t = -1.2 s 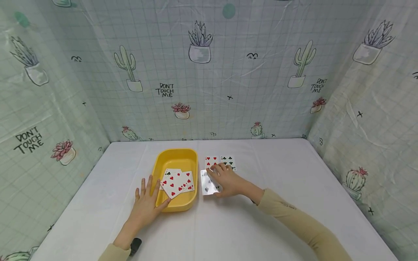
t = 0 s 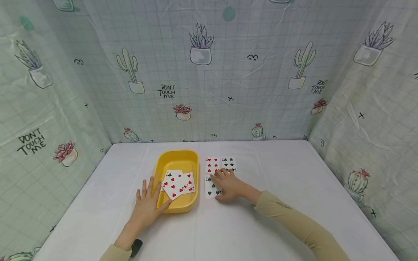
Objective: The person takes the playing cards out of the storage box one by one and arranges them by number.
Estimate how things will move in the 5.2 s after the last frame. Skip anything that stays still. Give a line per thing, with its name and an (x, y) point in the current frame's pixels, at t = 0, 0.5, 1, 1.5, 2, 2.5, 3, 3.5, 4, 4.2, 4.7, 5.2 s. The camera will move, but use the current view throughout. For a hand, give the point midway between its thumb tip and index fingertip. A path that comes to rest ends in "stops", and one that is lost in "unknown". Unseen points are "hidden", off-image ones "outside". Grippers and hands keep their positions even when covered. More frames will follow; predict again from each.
right hand: (211, 187) (211, 187) (211, 187) (208, 182) (196, 176) (189, 176) (179, 184) (172, 188) stops

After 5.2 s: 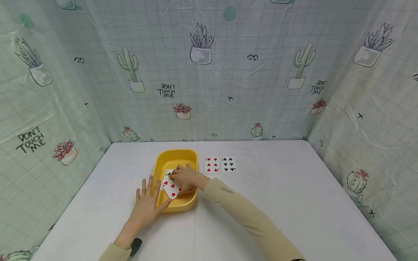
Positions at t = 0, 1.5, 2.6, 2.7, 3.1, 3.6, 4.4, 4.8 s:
five of hearts card: (172, 186) (179, 177) (190, 177) (192, 177) (201, 179) (211, 181) (225, 185) (231, 186)
right hand: (170, 188) (177, 176) (189, 177) (191, 177) (199, 179) (209, 182) (223, 185) (230, 186)

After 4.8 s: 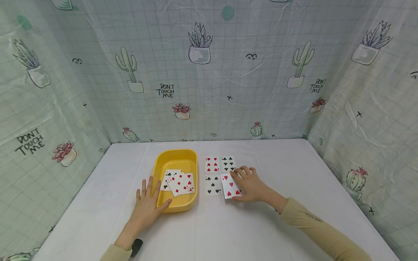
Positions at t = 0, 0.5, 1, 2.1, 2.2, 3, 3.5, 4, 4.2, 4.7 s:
right hand: (230, 186) (233, 187) (231, 185) (230, 184) (230, 183) (220, 179) (210, 176) (196, 174) (191, 174) (181, 178)

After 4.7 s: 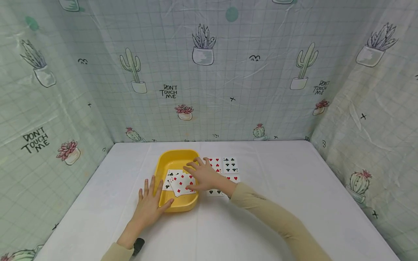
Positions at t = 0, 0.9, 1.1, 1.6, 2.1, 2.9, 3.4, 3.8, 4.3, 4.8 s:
five of diamonds card: (181, 183) (181, 183) (181, 184) (181, 184) (181, 184) (181, 182) (181, 181) (181, 177) (186, 173) (198, 175)
right hand: (183, 178) (178, 184) (177, 185) (177, 186) (177, 186) (178, 185) (177, 181) (176, 178) (183, 174) (194, 175)

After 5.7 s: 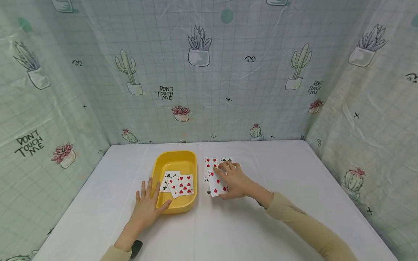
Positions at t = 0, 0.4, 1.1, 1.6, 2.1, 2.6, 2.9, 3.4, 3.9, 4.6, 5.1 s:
five of diamonds card: (217, 182) (229, 185) (243, 188) (249, 186) (251, 185) (249, 184) stops
right hand: (214, 182) (225, 185) (240, 189) (247, 186) (249, 185) (247, 184) (246, 184) (245, 183) (246, 183) (232, 175) (217, 172)

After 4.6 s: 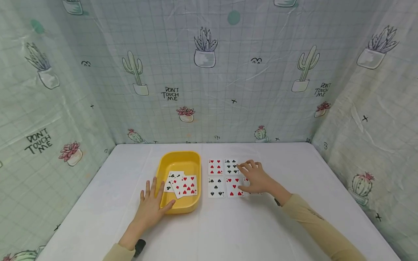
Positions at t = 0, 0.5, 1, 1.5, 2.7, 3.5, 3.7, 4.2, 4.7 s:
eight of hearts card: (189, 186) (189, 186) (189, 186) (189, 186) (188, 185) (187, 185) (185, 184) (183, 180) (188, 175)
right hand: (236, 177) (221, 173) (205, 173) (190, 178) (182, 186) (182, 187) (181, 186) (177, 181) (182, 176)

